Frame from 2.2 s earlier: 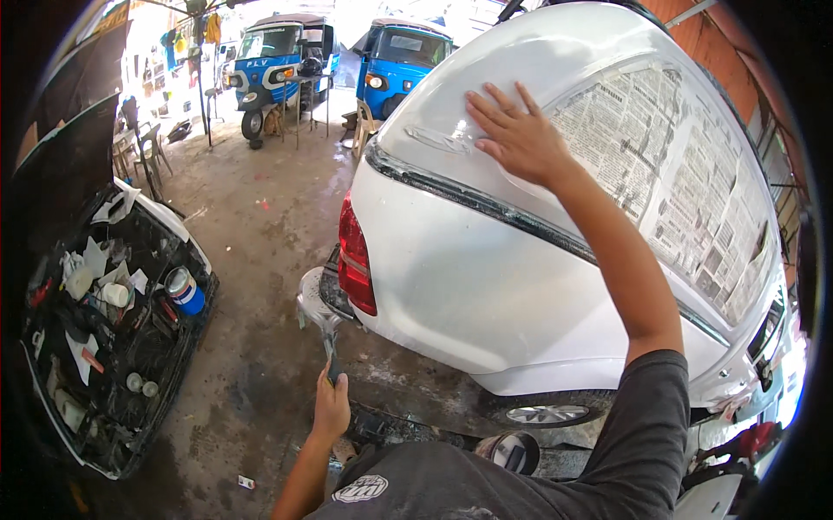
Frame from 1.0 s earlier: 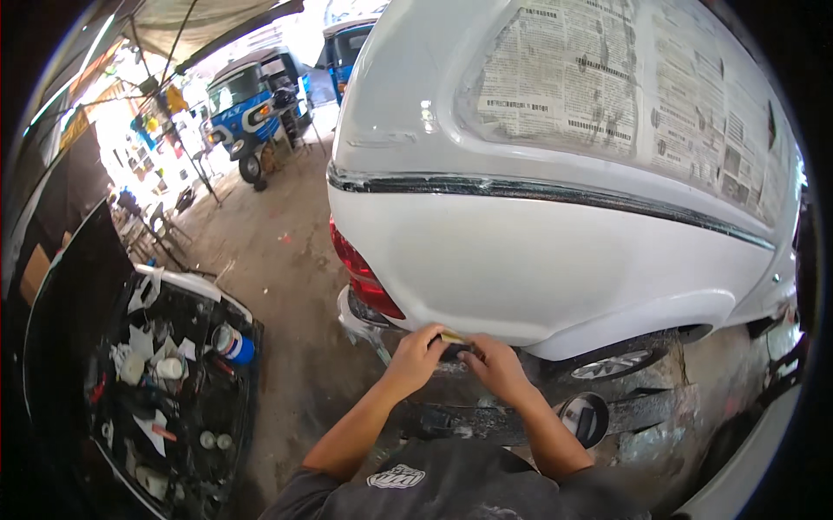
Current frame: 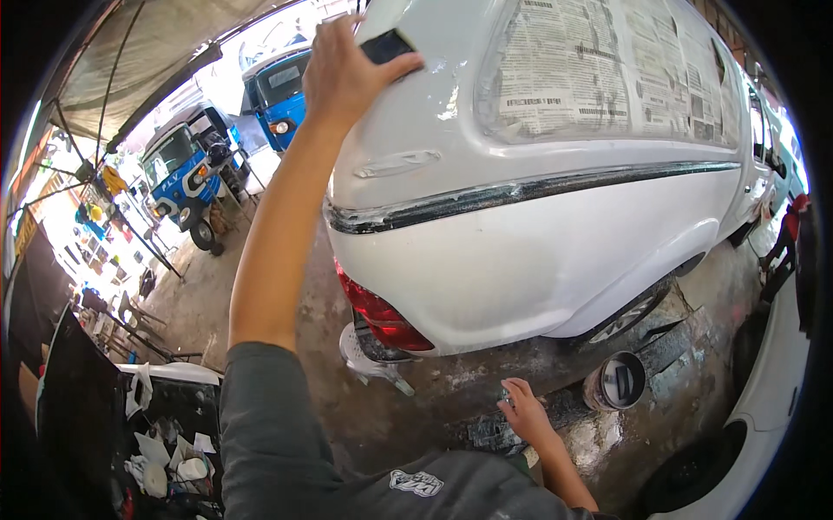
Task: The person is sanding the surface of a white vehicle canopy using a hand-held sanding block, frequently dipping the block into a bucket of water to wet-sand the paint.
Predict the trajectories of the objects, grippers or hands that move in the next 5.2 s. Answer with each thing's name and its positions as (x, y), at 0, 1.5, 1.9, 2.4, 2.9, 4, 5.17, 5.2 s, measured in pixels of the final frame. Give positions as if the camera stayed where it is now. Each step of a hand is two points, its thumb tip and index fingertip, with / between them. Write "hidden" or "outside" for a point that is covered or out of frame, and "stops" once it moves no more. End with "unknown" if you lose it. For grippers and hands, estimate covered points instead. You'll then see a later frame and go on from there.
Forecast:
dark sanding block wrapped in sandpaper: (387, 49) (376, 64) (373, 83) (523, 132) (654, 464) (605, 378) (689, 165) (687, 161)
left hand: (415, 77)/(351, 34) (411, 75)/(368, 20) (404, 94)/(358, 44) (534, 120)/(510, 111) (658, 462)/(665, 442) (585, 413)/(581, 413) (676, 303)/(667, 296) (675, 304)/(667, 297)
right hand: (505, 404)/(510, 384) (531, 402)/(538, 382) (535, 414)/(544, 396) (570, 440)/(581, 423) (651, 472)/(652, 468) (609, 394)/(603, 387) (695, 187)/(691, 175) (692, 183)/(688, 170)

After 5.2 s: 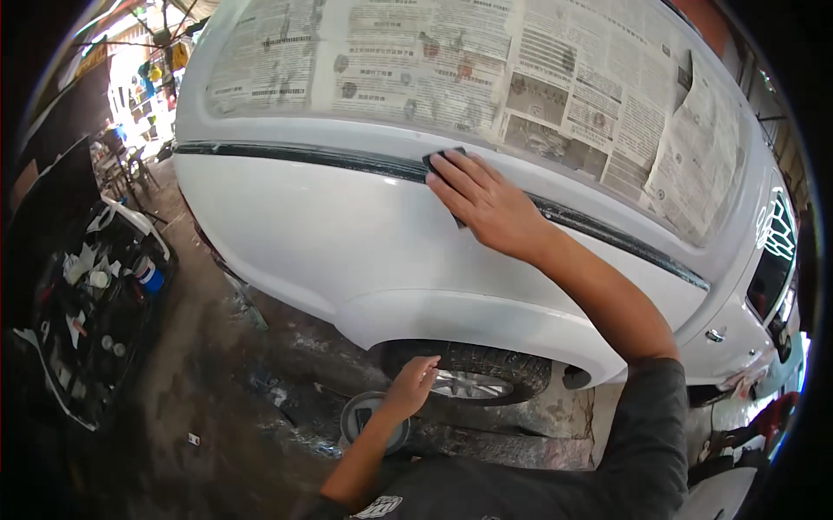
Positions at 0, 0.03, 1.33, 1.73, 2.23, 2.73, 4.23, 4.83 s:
dark sanding block wrapped in sandpaper: (445, 172) (444, 165) (556, 194) (460, 165) (381, 151) (238, 135) (342, 183) (295, 126)
left hand: (432, 373)/(432, 360) (432, 374)/(431, 360) (388, 404)/(387, 396) (386, 399)/(385, 393) (337, 409)/(337, 403) (314, 404)/(315, 398) (361, 197)/(357, 186) (333, 123)/(300, 131)
right hand: (465, 213)/(436, 185) (459, 205)/(431, 175) (549, 221)/(551, 191) (462, 199)/(467, 169) (373, 174)/(379, 142) (226, 157)/(238, 138) (530, 374)/(516, 377) (526, 412)/(521, 413)

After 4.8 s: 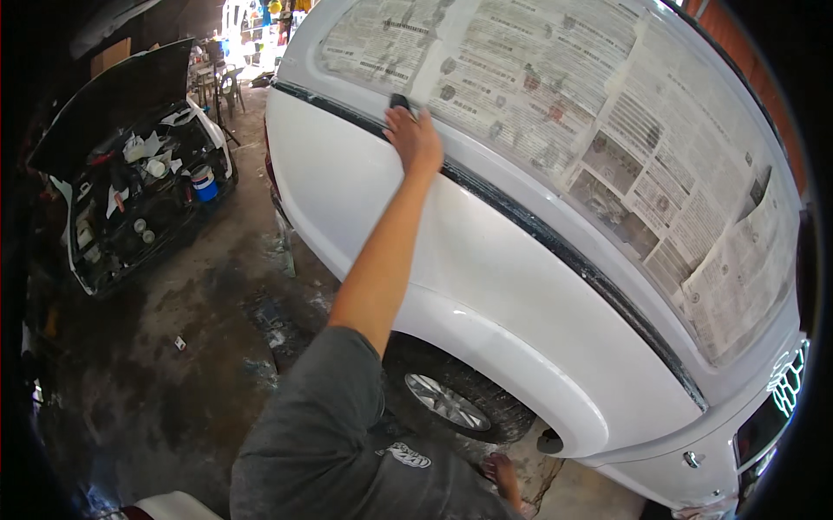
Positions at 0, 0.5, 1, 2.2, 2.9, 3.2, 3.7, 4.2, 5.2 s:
dark sanding block wrapped in sandpaper: (401, 108) (419, 117) (338, 84) (455, 132) (488, 157) (553, 195) (578, 222) (609, 246) (476, 222)
left hand: (436, 120)/(404, 114) (421, 116)/(398, 110) (359, 85)/(343, 84) (498, 157)/(460, 144) (529, 180)/(489, 165) (580, 221)/(540, 198) (601, 252)/(565, 225) (624, 275)/(592, 243) (486, 239)/(483, 237)
right hand: (492, 457)/(487, 456) (480, 465)/(475, 468) (473, 461)/(472, 463) (492, 440)/(491, 438) (509, 453)/(508, 449) (512, 449)/(511, 445) (506, 453)/(506, 448) (510, 452)/(508, 447) (480, 476)/(481, 472)

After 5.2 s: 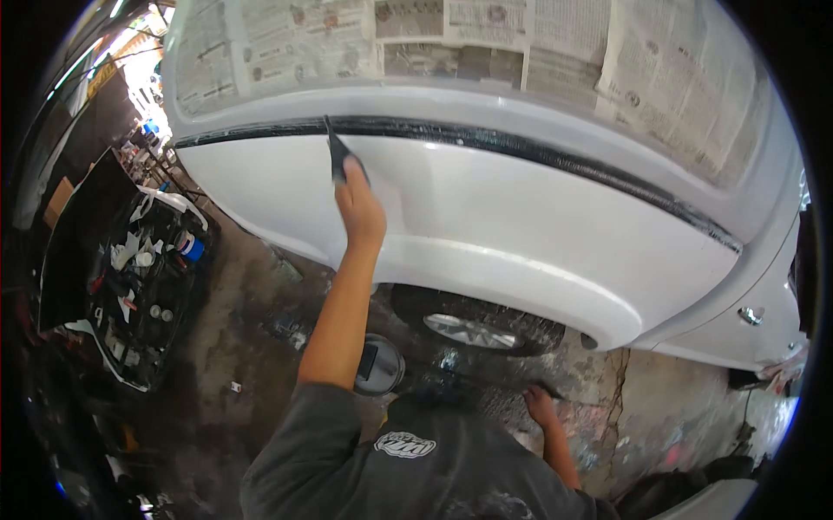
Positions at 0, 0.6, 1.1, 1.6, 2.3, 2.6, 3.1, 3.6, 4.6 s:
dark sanding block wrapped in sandpaper: (342, 156) (378, 375) (377, 391) (380, 376) (405, 346) (431, 351) (457, 373) (469, 388) (550, 113)
small round water bucket: (375, 364) (375, 364) (372, 359) (376, 363) (468, 393) (474, 392) stops
left hand: (354, 165)/(366, 164) (377, 374)/(372, 379) (383, 396)/(379, 398) (381, 370)/(374, 375) (403, 344)/(407, 338) (430, 350)/(436, 351) (441, 357)/(444, 355) (423, 366)/(426, 361) (371, 286)/(376, 269)
right hand: (525, 397)/(526, 392) (471, 476)/(473, 469) (392, 391)/(402, 393) (392, 388)/(401, 382) (490, 412)/(495, 401) (491, 400)/(502, 392) (470, 380)/(472, 378) (467, 390)/(472, 391) (499, 123)/(556, 127)

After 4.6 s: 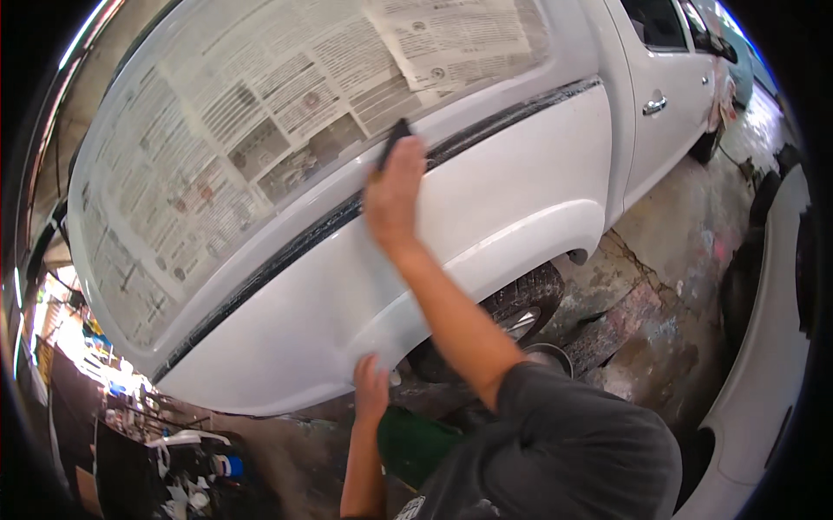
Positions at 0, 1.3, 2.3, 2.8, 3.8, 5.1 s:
dark sanding block wrapped in sandpaper: (396, 140) (474, 97) (441, 112) (504, 128) (384, 154) (560, 350)
left hand: (391, 375)/(383, 360) (372, 418)/(347, 407) (378, 409)/(352, 397) (384, 401)/(363, 388) (383, 402)/(361, 388) (430, 194)/(405, 148)
right hand: (371, 179)/(407, 146) (450, 110)/(484, 98) (407, 144)/(448, 116) (483, 146)/(496, 109) (401, 199)/(370, 172) (561, 358)/(559, 336)

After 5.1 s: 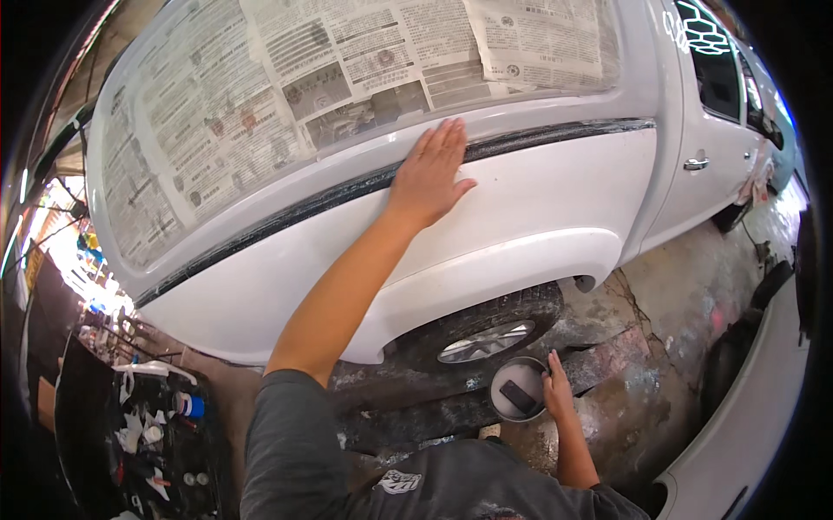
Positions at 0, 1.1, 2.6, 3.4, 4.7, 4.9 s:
dark sanding block wrapped in sandpaper: (549, 368) (534, 376) (530, 374) (490, 377) (490, 385) (486, 384)
left hand: (474, 182)/(462, 131) (463, 191)/(451, 140) (523, 383)/(523, 372) (482, 382)/(481, 388) stops
right hand: (549, 377)/(552, 355) (542, 384)/(546, 368) (537, 379)/(542, 377) (482, 377)/(487, 379) stops

